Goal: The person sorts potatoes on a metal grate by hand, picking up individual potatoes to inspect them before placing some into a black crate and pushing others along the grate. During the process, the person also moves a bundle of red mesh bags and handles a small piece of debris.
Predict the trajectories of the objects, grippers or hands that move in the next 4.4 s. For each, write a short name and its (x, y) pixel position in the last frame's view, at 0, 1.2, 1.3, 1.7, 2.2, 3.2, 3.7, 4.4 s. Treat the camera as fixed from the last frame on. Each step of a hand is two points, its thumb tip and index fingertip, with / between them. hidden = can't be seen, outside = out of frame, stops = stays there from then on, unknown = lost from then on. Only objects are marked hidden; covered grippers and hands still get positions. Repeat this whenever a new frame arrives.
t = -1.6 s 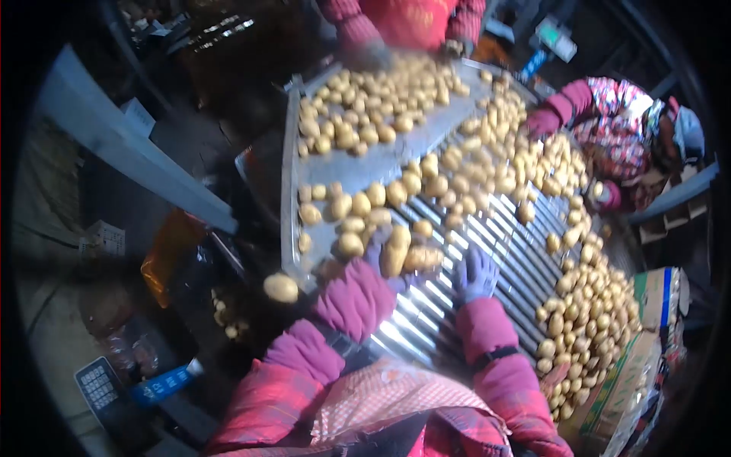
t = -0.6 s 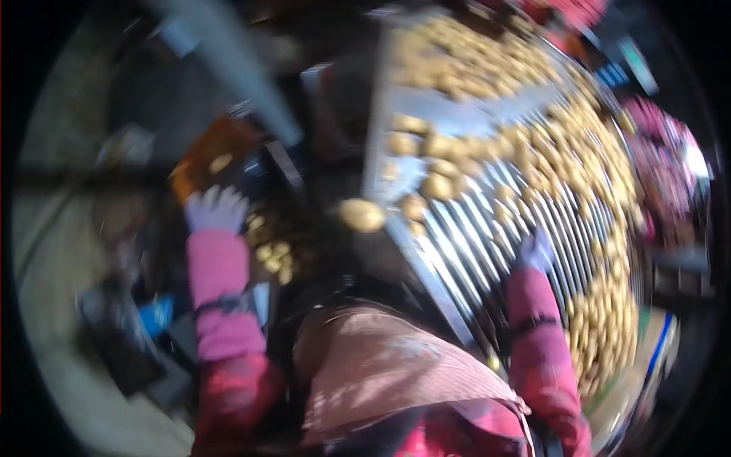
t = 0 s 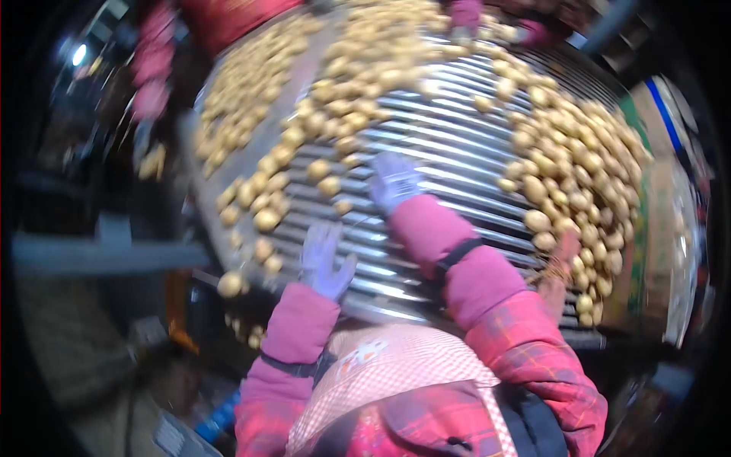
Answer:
bundle of red mesh bags: (559, 268) (591, 250) (631, 229) (634, 200) (514, 148) (597, 287) (516, 183) (585, 297)
left hand: (341, 259)/(331, 231) (382, 218)/(380, 197) (388, 186)/(385, 173) (384, 148)/(375, 122) (393, 136)/(381, 114) (345, 201)/(334, 166) (349, 203)/(337, 170) (348, 204)/(337, 171)
right hand: (373, 181)/(377, 168) (581, 269)/(603, 248) (617, 249)/(637, 231) (624, 210)/(637, 197) (519, 148)/(519, 129) (599, 288)/(608, 280) (511, 216)/(514, 194) (590, 302)/(596, 289)

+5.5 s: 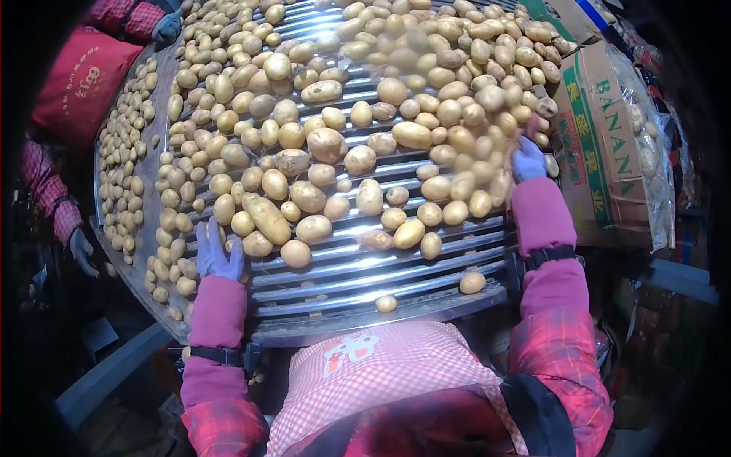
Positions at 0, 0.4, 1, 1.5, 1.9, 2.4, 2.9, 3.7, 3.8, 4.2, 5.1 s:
bundle of red mesh bags: (520, 149) (430, 115) (487, 193) stops
large blemished potato: (327, 144) (327, 144) (327, 144) (308, 177) (290, 212) (304, 296) (274, 302) (237, 309) (238, 309) (236, 335) (236, 438)
round tan potato: hidden hidden hidden hidden (288, 246) (288, 268) (254, 278) (215, 291) (216, 290) (214, 322) (214, 433)
small scabby pinkish potato: (375, 239) (375, 239) (375, 239) (375, 239) (375, 239) hidden hidden (266, 268) (269, 269) (270, 285) (228, 407)
long yellow potato: (266, 218) (266, 218) (266, 218) (266, 218) (266, 218) (266, 218) (266, 218) (250, 225) (240, 239) (238, 278) (207, 412)
left hand: (237, 243)/(212, 219) (237, 242)/(212, 219) (245, 203)/(224, 178) (333, 164)/(308, 135) (299, 239)/(280, 197) (253, 279)/(293, 266) (227, 279)/(270, 258) (193, 300)/(208, 270) (192, 298)/(206, 270) (224, 336)/(214, 316) (210, 442)/(201, 423)
right hand: (515, 148)/(517, 138) (442, 124)/(436, 103) (537, 152)/(541, 135) (530, 159)/(535, 143) (506, 162)/(509, 154) (302, 264)/(287, 225) (330, 256)/(328, 227) (229, 258)/(229, 217) (226, 272)/(217, 231) (210, 295)/(207, 278) (259, 345)/(223, 331)

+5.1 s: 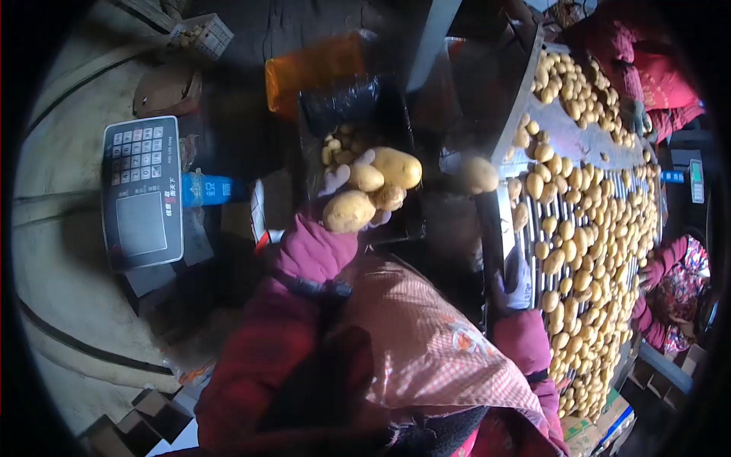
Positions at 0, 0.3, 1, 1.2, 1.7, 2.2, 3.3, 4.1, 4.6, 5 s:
large blemished potato: (348, 211) (360, 200) hidden hidden hidden hidden hidden hidden hidden hidden
green-tinged oval potato: hidden hidden hidden hidden hidden hidden hidden (583, 255) (571, 252) (570, 225)
green-tinged round potato: hidden hidden hidden hidden hidden hidden hidden (615, 235) (577, 232) (576, 203)
left hand: (339, 159)/(382, 154) (351, 157)/(386, 149) (500, 57)/(494, 64) (560, 130)/(553, 130) (519, 237)/(535, 220) (580, 254)/(590, 240) (564, 258)/(558, 263) (594, 232)/(592, 242) (580, 211)/(581, 230) (582, 203)/(582, 207)
right hand: (497, 274)/(519, 242) (499, 273)/(517, 247) (499, 271)/(521, 250) (500, 272)/(519, 253) (547, 369)/(561, 373) (557, 333)/(573, 328) (600, 254)/(605, 247) (608, 236)/(620, 231) (619, 261)/(630, 268) (579, 246)/(597, 232)

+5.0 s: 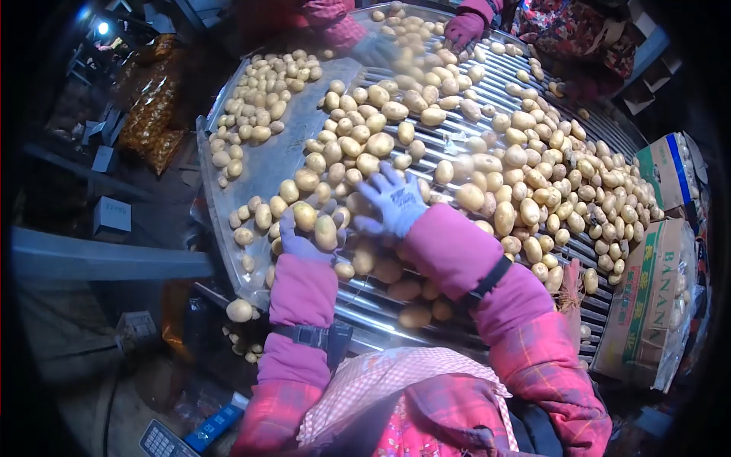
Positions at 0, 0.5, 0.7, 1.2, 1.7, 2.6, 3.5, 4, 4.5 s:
bundle of red mesh bags: (570, 294) (570, 294) (570, 294) (570, 294) (570, 294) hidden hidden (566, 290) (576, 252)
green-tinged oval potato: (326, 232) (299, 229) (301, 230) (308, 241) (302, 245) (305, 245) (306, 244) (308, 247) (317, 252)
green-tinged round potato: (303, 216) (274, 219) (276, 219) (285, 226) (280, 228) (285, 228) (287, 227) (290, 229) (301, 234)
small yellow potato: hidden hidden hidden hidden hidden (307, 221) (309, 223) (312, 226) (321, 230)
left hand: (299, 213)/(322, 198) (255, 221)/(281, 198) (255, 224)/(276, 199) (264, 226)/(290, 202) (309, 231)/(306, 202) (274, 219)/(288, 198) (277, 223)/(289, 199) (281, 228)/(292, 201) (324, 247)/(322, 219)
right hand: (360, 225)/(362, 183) (401, 287)/(393, 238) (351, 242)/(344, 199) (406, 180)/(394, 157) (391, 164)/(400, 143) (500, 165)/(527, 154) (556, 267)/(568, 255) (516, 280)/(531, 248) (576, 278)/(584, 257)

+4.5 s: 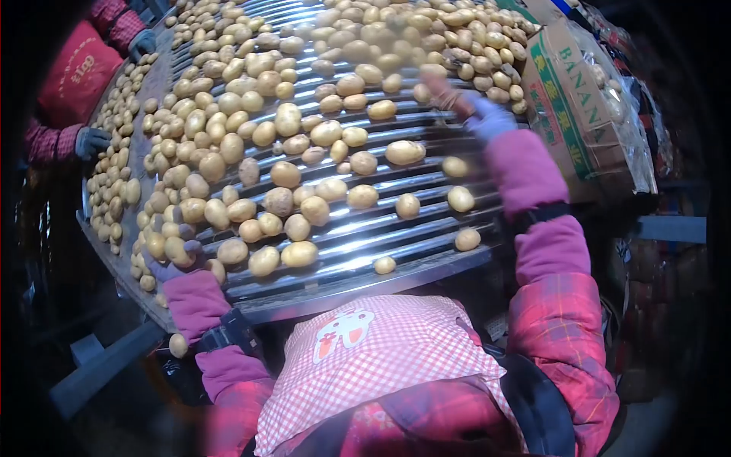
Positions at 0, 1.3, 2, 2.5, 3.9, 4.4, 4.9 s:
bundle of red mesh bags: (450, 98) (403, 113) (412, 188) (370, 187) (396, 134) stops
green-tinged oval potato: (179, 251) (181, 251) (183, 248) (181, 249) (184, 248) (196, 246) (187, 239)
green-tinged round potato: (158, 246) (159, 245) (161, 240) (159, 242) (162, 241) (175, 236) (166, 229)
small yellow potato: (171, 231) (173, 231) (175, 227) (174, 228) (176, 225) (191, 222) (182, 214)
left hand: (181, 243)/(168, 221) (162, 249)/(161, 220) (145, 245)/(162, 216) (145, 246)/(159, 219) (164, 228)/(162, 217) (206, 231)/(178, 219) (153, 219)/(177, 191)
right hand: (463, 120)/(459, 96) (402, 121)/(404, 98) (402, 165)/(414, 159) (358, 178)/(372, 154) (317, 41)/(316, 31) (322, 40)/(330, 32) (222, 118)/(229, 116)

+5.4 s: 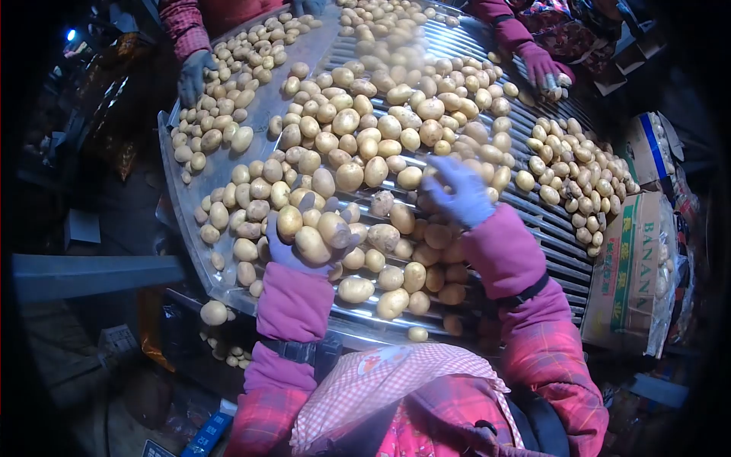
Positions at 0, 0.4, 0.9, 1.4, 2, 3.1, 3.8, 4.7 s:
green-tinged oval potato: (312, 244) (318, 247) (321, 247) (322, 247) hidden (327, 257) (329, 261) (215, 277)
green-tinged round potato: (289, 223) (296, 222) (301, 222) (301, 223) hidden (308, 231) (311, 233) (186, 264)
small yellow potato: (312, 218) (319, 220) (324, 220) (324, 222) hidden hidden hidden (201, 254)
dark-spotted potato: (333, 230) (340, 233) (344, 233) (345, 234) hidden (352, 247) (355, 250) (226, 254)
left hand: (337, 233)/(337, 204) (346, 242)/(351, 221) (351, 238)/(355, 213) (345, 236)/(344, 210) unknown
right hand: (426, 182)/(428, 159) (444, 221)/(446, 193) (449, 212)/(449, 195) (449, 211)/(448, 195) (452, 211)/(450, 198) (440, 225)/(438, 206) (407, 248)/(408, 218) (396, 212)/(397, 176)

